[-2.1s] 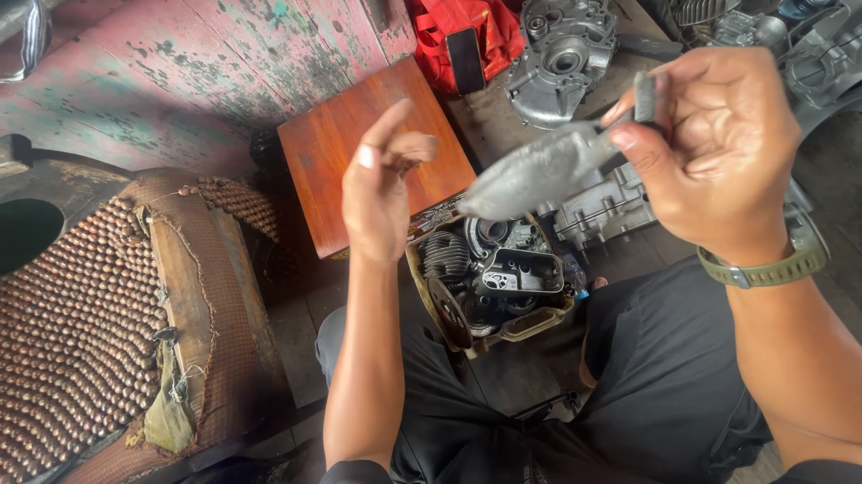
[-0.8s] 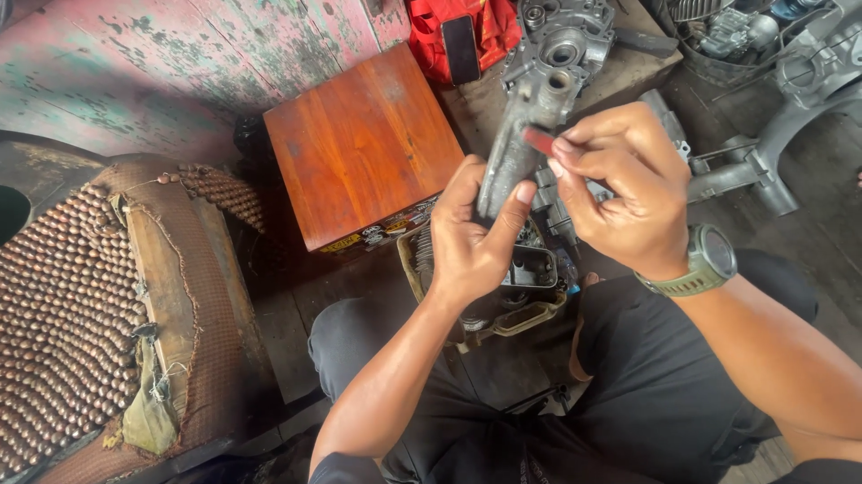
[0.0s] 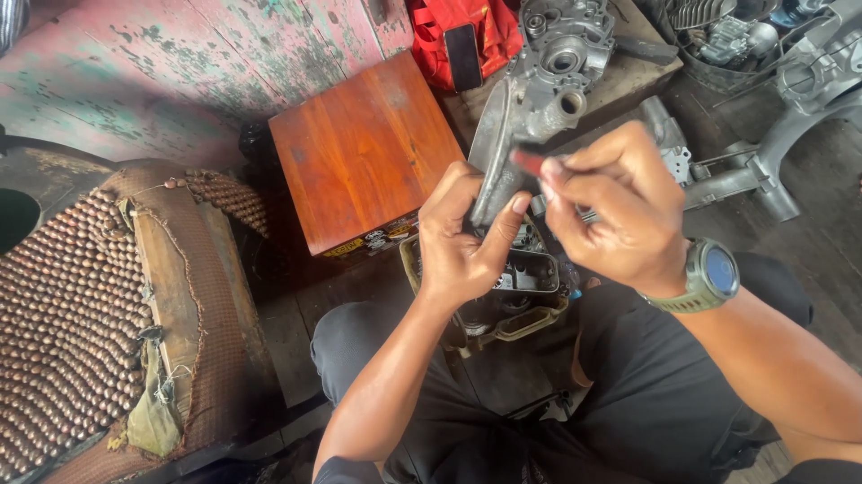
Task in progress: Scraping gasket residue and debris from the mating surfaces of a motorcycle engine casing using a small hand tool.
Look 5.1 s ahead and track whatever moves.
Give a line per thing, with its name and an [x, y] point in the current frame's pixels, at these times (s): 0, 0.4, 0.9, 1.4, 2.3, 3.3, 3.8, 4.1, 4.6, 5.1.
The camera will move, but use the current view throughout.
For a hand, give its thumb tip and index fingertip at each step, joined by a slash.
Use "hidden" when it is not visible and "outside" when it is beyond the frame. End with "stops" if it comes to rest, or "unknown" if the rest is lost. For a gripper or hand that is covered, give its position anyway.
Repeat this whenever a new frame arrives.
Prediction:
round grey metal engine cover with spout: [509, 145] [509, 147] [513, 151] [485, 145] [496, 148] [505, 146] [513, 149] stops
small red-handled brush: [533, 163] [528, 178] [548, 154] [538, 159] [538, 150] [542, 146] [538, 140] [530, 163] [540, 146] [535, 160]
left hand: [521, 197]/[504, 211] [520, 195]/[512, 194] [537, 205]/[520, 207] [518, 195]/[506, 198] [513, 190]/[499, 203] [520, 191]/[505, 209] [527, 192]/[509, 207] [522, 191]/[501, 214] stops
right hand: [541, 181]/[559, 187] [545, 194]/[552, 185] [568, 165]/[573, 165] [544, 171]/[560, 185] [558, 161]/[562, 170] [586, 160]/[561, 149] [577, 164]/[559, 147] [563, 179]/[555, 171] [572, 166]/[560, 153] [568, 176]/[564, 172]

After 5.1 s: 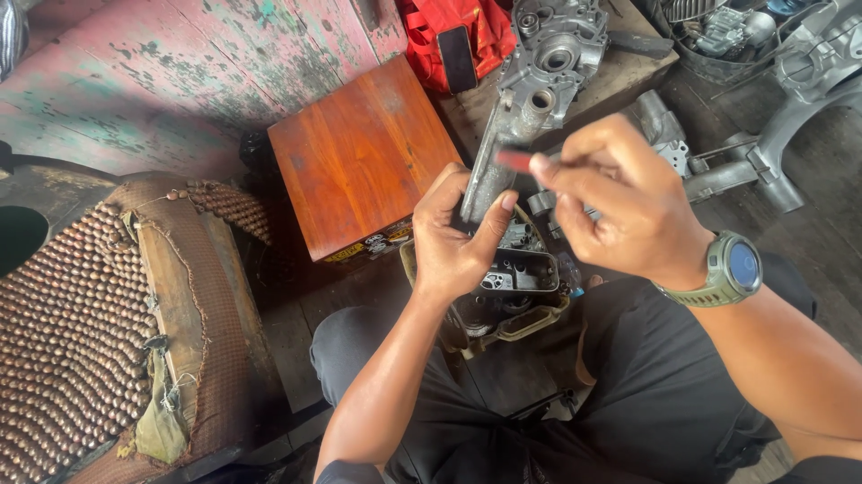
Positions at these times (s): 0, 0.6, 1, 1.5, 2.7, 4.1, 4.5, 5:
round grey metal engine cover with spout: [496, 155] [498, 156] [489, 156] [478, 153] [478, 155] [498, 160] stops
left hand: [510, 193]/[489, 216] [514, 196]/[495, 213] [507, 197]/[496, 208] [495, 193]/[480, 218] [486, 188]/[480, 200] [518, 195]/[497, 212] [509, 195]/[491, 212] [507, 195]/[496, 210]
right hand: [554, 176]/[549, 173] [559, 166]/[535, 153] [542, 168]/[549, 175] [541, 170]/[553, 175] [545, 168]/[556, 174] [559, 162]/[558, 168] [555, 161]/[567, 173] [547, 163]/[573, 197]

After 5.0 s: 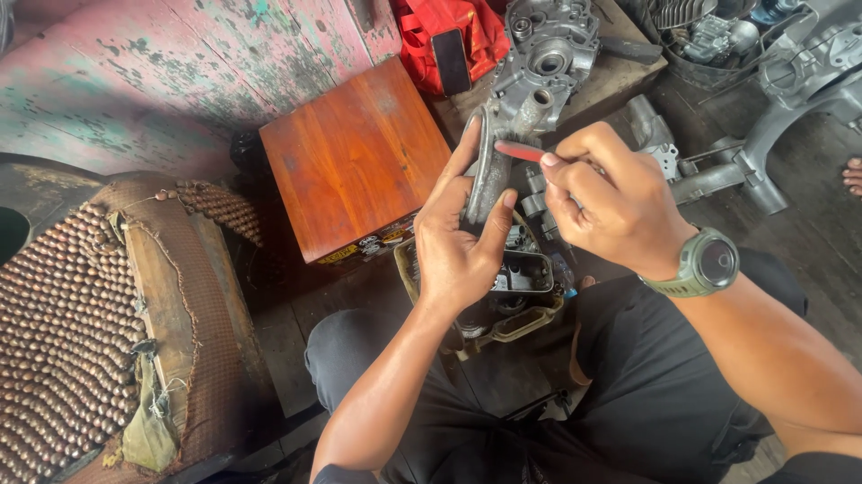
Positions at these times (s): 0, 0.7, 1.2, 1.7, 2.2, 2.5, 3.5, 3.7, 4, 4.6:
round grey metal engine cover with spout: [494, 156] [496, 167] [506, 172] [506, 180] [506, 179] [505, 182] [486, 201] [488, 201] [485, 188] [487, 183]
small red-handled brush: [527, 153] [593, 127] [592, 109] [575, 126] [573, 129] [573, 132] [561, 120] [560, 120] [563, 121] [552, 133]
left hand: [510, 193]/[498, 208] [502, 194]/[503, 161] [504, 192]/[507, 162] [508, 201]/[508, 187] [507, 203]/[509, 185] [505, 204]/[508, 183] [451, 207]/[454, 210] [447, 196]/[434, 218] [433, 178]/[445, 186] [428, 170]/[447, 178]
right hand: [548, 162]/[574, 195] [600, 128]/[606, 107] [615, 85]/[621, 108] [604, 94]/[602, 125] [606, 96]/[604, 129] [601, 99]/[602, 127] [586, 114]/[576, 110] [582, 123]/[575, 109] [592, 126]/[583, 112] [579, 130]/[566, 121]

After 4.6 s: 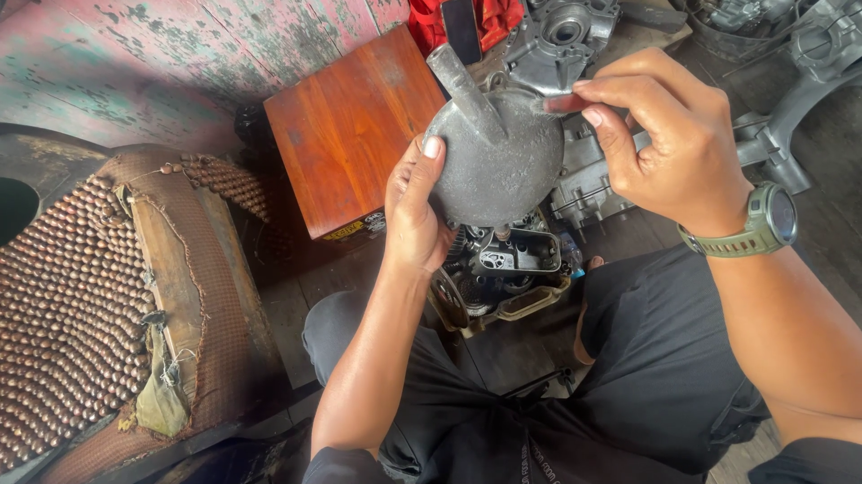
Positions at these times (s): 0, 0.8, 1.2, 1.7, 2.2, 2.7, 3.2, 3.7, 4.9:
round grey metal engine cover with spout: [496, 157] [478, 140] [471, 137] [466, 138] [467, 135] [457, 133] [446, 131] [440, 131] [439, 133]
small red-handled brush: [566, 104] [550, 128] [537, 135] [526, 135] [521, 138] [512, 163] [513, 168] [512, 169] [521, 171]
left hand: [434, 143]/[454, 152] [441, 151]/[438, 185] [439, 152]/[434, 183] [416, 139]/[430, 161] [405, 132]/[435, 112] [382, 131]/[426, 108] [369, 135]/[410, 109] [365, 134]/[404, 108] [370, 137]/[404, 113]
right hand: [595, 100]/[582, 90] [569, 133]/[566, 113] [552, 144]/[551, 126] [549, 140]/[543, 127] [545, 142]/[532, 130] [526, 168]/[522, 158] [544, 143]/[537, 166] [525, 149]/[552, 172] [521, 153]/[545, 187]

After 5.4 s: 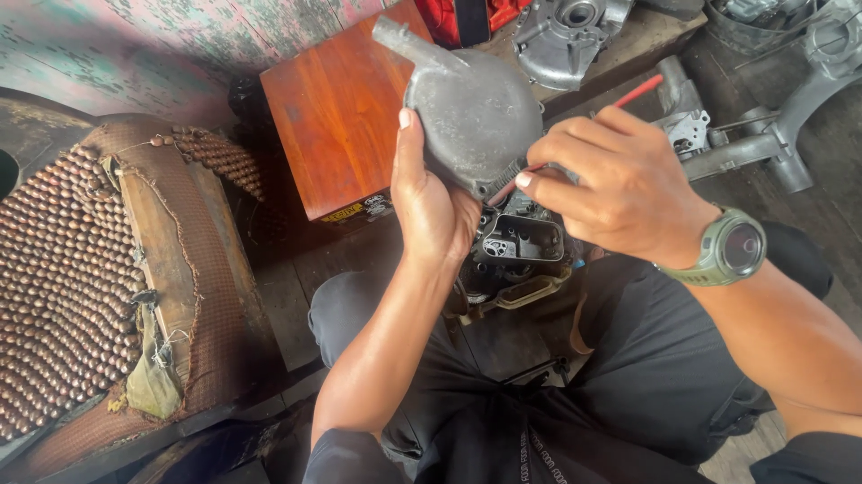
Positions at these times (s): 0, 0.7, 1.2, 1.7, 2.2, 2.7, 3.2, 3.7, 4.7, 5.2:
round grey metal engine cover with spout: [474, 118] [472, 114] [473, 120] [477, 123] [491, 108] [494, 111] [493, 114] [518, 138] [554, 135] [537, 125]
small red-handled brush: [531, 171] [532, 173] [529, 170] [552, 145] [538, 165] [526, 185] [589, 116] [618, 70] [636, 72] [569, 124]
left hand: [402, 114]/[440, 94] [397, 112]/[441, 87] [400, 115]/[443, 93] [405, 111]/[452, 84] [423, 112]/[453, 85] [410, 118]/[461, 96] [414, 132]/[453, 103] [440, 157]/[459, 151] [557, 176]/[524, 129] [549, 164]/[514, 129]
right hand: [527, 157]/[544, 188] [521, 162]/[548, 181] [534, 152]/[557, 173] [564, 124]/[582, 156] [552, 143]/[559, 164] [531, 171]/[550, 183] [609, 89]/[628, 133] [632, 93]/[634, 75] [660, 76]/[667, 57] [608, 89]/[589, 105]

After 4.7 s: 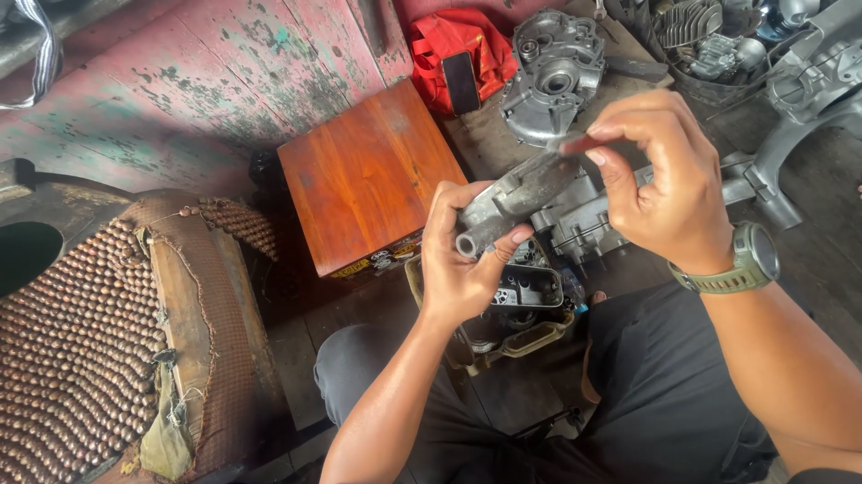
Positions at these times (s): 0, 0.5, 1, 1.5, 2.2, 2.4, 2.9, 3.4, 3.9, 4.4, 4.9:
round grey metal engine cover with spout: [519, 196] [502, 190] [508, 192] [502, 188] [491, 173] [483, 170] [491, 171] [505, 172] [492, 166] [492, 189] [497, 188]
small red-handled brush: [579, 144] [532, 186] [556, 161] [540, 175] [515, 208] [519, 205] [524, 201] [520, 201] [520, 202] [515, 206] [524, 209]
left hand: [524, 231]/[494, 192] [515, 221]/[484, 194] [517, 225]/[483, 202] [520, 219]/[488, 201] [517, 218]/[485, 200] [509, 217]/[479, 198] [509, 214]/[482, 196] [516, 215]/[492, 194] [511, 217]/[480, 205] [509, 228]/[490, 207] [521, 231]/[497, 211]
right hand: [598, 146]/[602, 131] [560, 157]/[546, 170] [589, 137]/[573, 150] [583, 144]/[557, 161] [528, 207]/[535, 202] [533, 214]/[546, 210] [538, 213]/[551, 206] [540, 212]/[545, 209] [543, 210]/[545, 209] [537, 218]/[544, 215] [545, 220]/[556, 220]

